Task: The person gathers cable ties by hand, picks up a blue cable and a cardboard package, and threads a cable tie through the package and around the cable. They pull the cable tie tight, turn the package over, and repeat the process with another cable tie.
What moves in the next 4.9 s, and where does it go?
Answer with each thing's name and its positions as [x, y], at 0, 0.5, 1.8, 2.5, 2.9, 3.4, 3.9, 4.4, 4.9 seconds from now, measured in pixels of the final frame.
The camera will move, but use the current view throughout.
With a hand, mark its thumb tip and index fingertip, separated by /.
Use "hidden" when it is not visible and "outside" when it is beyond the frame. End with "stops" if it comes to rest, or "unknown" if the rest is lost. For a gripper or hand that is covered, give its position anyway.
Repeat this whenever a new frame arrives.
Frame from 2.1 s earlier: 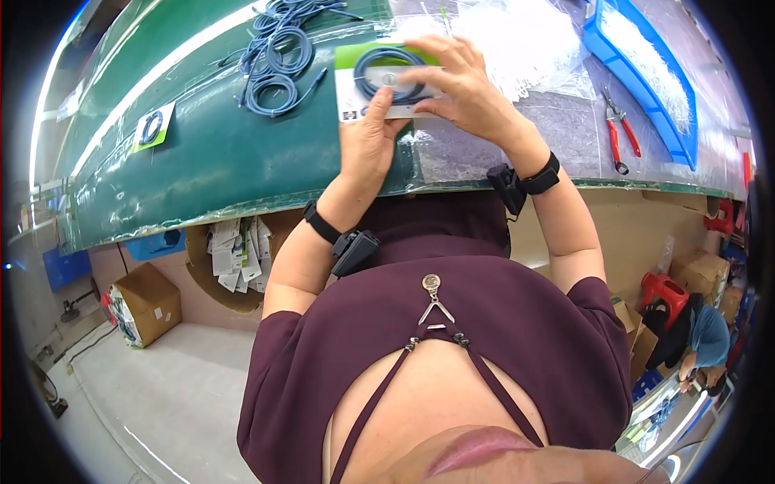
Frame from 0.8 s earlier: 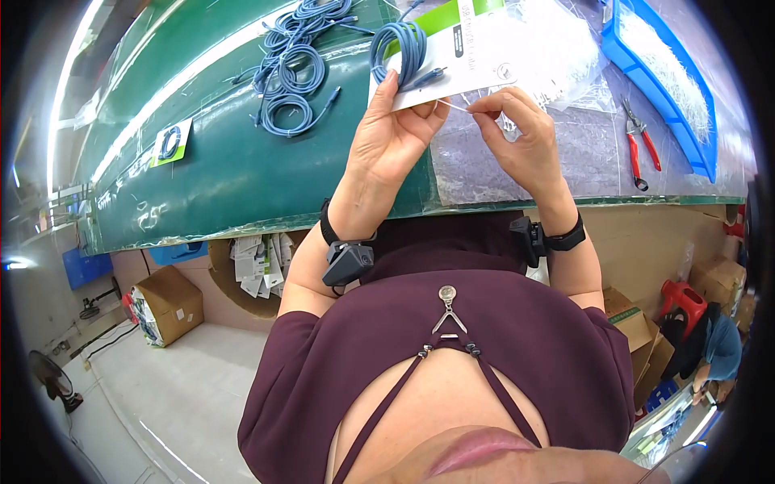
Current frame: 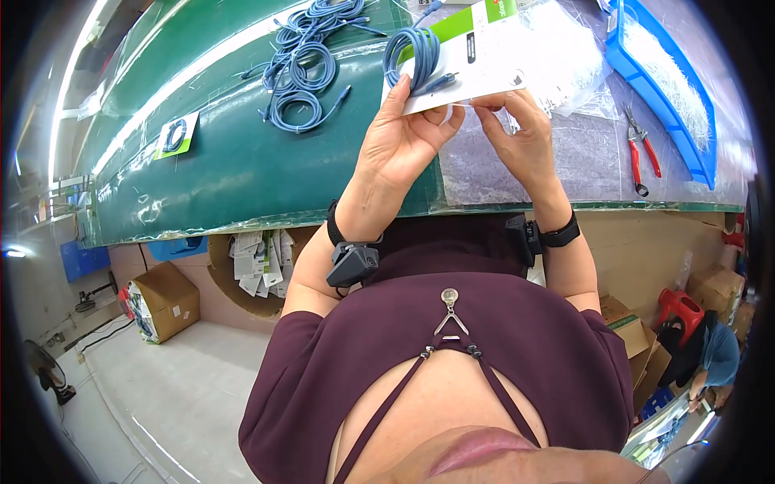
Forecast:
green and white cardboard package card: [458, 60] [306, 80] [456, 59] [457, 63] [471, 59] [513, 106] [535, 150] [543, 156] [536, 150]
coiled blue USB cable: [412, 59] hidden [417, 49] [450, 61] [468, 60] [521, 130] [643, 169] [651, 172] [641, 180]
white cable tie: [464, 105] [406, 107] hidden hidden hidden hidden hidden hidden hidden
left hand: [397, 76]/[416, 71] [353, 77]/[356, 49] [411, 70]/[418, 56] [439, 83]/[430, 62] [452, 81]/[439, 54] [476, 134]/[478, 108] [501, 179]/[524, 160] [505, 183]/[531, 170] [500, 178]/[517, 166]
right hand: [481, 112]/[479, 103] [461, 104]/[456, 92] [459, 98]/[459, 80] [475, 104]/[465, 90] [482, 113]/[477, 107] [487, 133]/[491, 126] [494, 152]/[502, 133] [509, 186]/[520, 170] [491, 164]/[505, 139]

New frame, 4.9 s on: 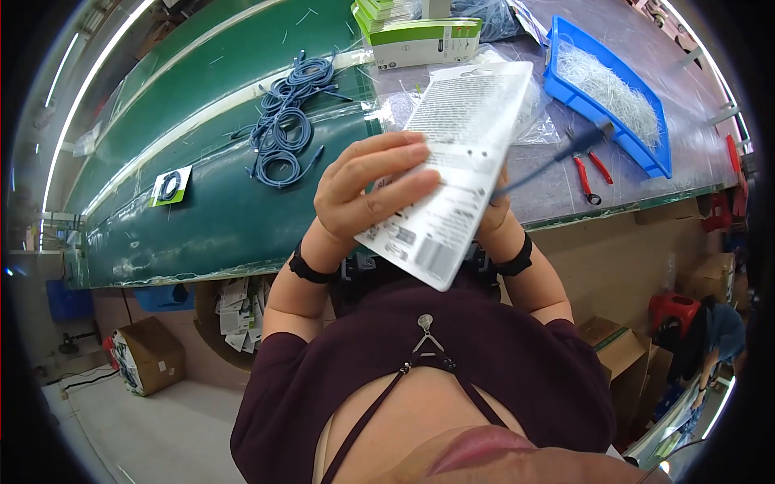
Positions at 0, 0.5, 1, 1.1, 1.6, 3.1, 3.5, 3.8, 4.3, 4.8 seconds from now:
green and white cardboard package card: [453, 167] [430, 152] [444, 170] [445, 174] [466, 190] [447, 188] [401, 106] [402, 114] stops
coiled blue USB cable: [545, 167] [473, 172] [545, 210] [533, 222] [541, 219] [527, 220] [398, 114] stops
white cable tie: hidden hidden hidden hidden hidden hidden [417, 156] [414, 129] stops
left hand: [430, 193]/[432, 176] [421, 180]/[413, 157] [421, 194]/[421, 171] [419, 194]/[422, 173] [425, 212]/[438, 208] [411, 190]/[428, 180] [389, 126]/[384, 118] [395, 130]/[389, 118] [394, 133]/[381, 119] [391, 133]/[381, 123]
right hand: [426, 187]/[429, 164] [418, 168]/[407, 146] unknown

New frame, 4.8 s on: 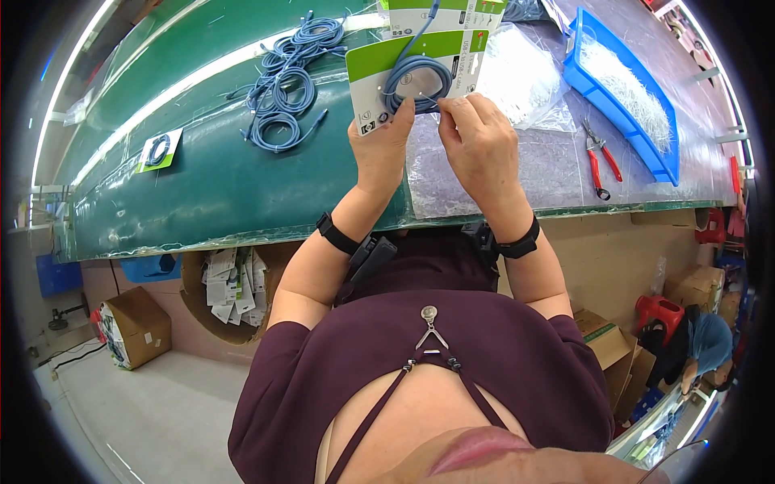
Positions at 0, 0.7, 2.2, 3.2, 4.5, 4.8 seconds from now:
green and white cardboard package card: [419, 77] [426, 80] [408, 71] [462, 117] [386, 56] [383, 56]
coiled blue USB cable: [418, 85] [426, 91] [418, 81] [569, 100] [381, 67] [379, 67]
white cable tie: [434, 99] hidden hidden hidden [396, 95] [393, 94]
left hand: [410, 98]/[400, 87] [414, 110]/[407, 95] [404, 108]/[393, 90] [431, 143]/[450, 135] [377, 87]/[360, 58] [376, 89]/[355, 61]
right hand: [448, 114]/[446, 105] [445, 108]/[444, 101] [422, 105]/[427, 90] [436, 140]/[444, 112] [419, 105]/[426, 74] [411, 98]/[412, 72]

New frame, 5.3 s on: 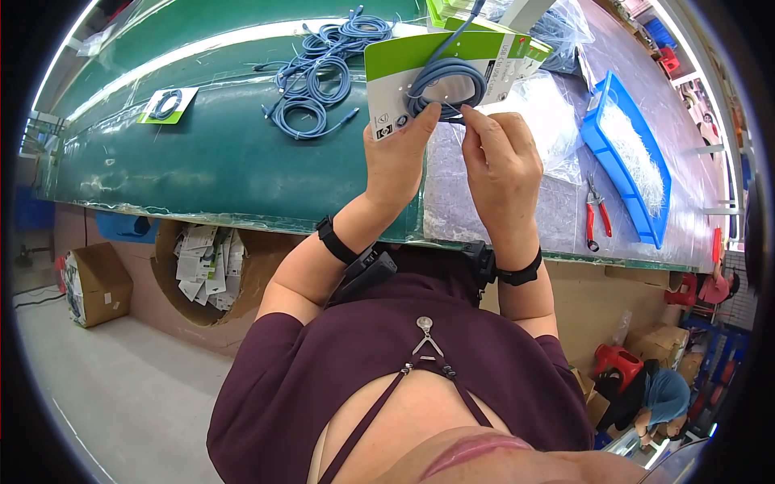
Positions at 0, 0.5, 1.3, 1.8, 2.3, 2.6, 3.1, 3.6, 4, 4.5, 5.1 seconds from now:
green and white cardboard package card: [443, 77] [441, 80] [479, 120] [425, 79] [459, 107] [466, 106] [461, 106] [453, 126] [448, 155] [451, 129] [448, 145]
coiled blue USB cable: [447, 90] [449, 92] [552, 84] [419, 90] [443, 113] [444, 108] [441, 112] [458, 140] [458, 179] [470, 143] [467, 157]
white cable tie: [454, 109] [455, 104] [439, 114] [428, 120] [442, 147] [446, 139] [443, 140] [482, 152] [481, 174] hidden hidden
left hand: [437, 107]/[426, 87] [439, 110]/[430, 91] [457, 150]/[463, 117] [415, 116]/[410, 92] [429, 134]/[427, 106] [430, 128]/[429, 100] [428, 126]/[426, 100] [389, 110]/[417, 97] [429, 144]/[434, 130] [437, 133]/[441, 129] [448, 151]/[440, 129]
right hand: [474, 126]/[469, 111] [470, 128]/[468, 105] [464, 141]/[470, 123] [525, 134]/[530, 110] [446, 146]/[454, 109] [463, 126]/[475, 95] [453, 133]/[459, 112] [504, 125]/[479, 121] [494, 138]/[472, 130] [453, 169]/[482, 118] [461, 183]/[467, 149]

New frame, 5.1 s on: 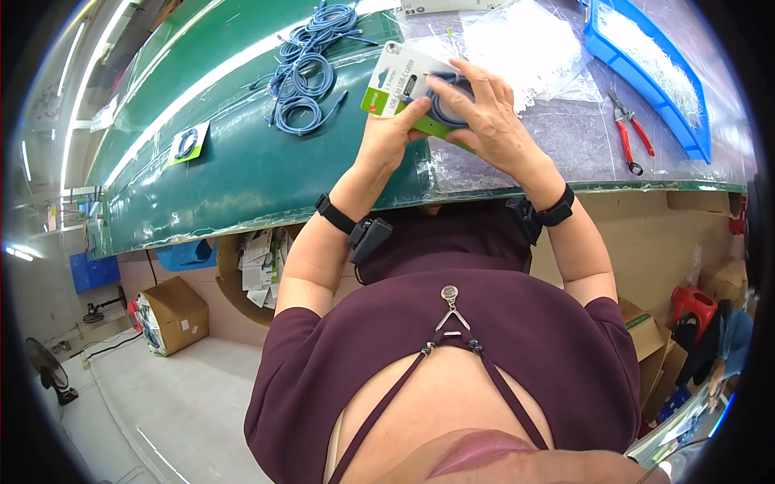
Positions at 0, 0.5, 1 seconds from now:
right hand: [454, 129]/[440, 91] [448, 129]/[448, 106] [450, 122]/[459, 79]

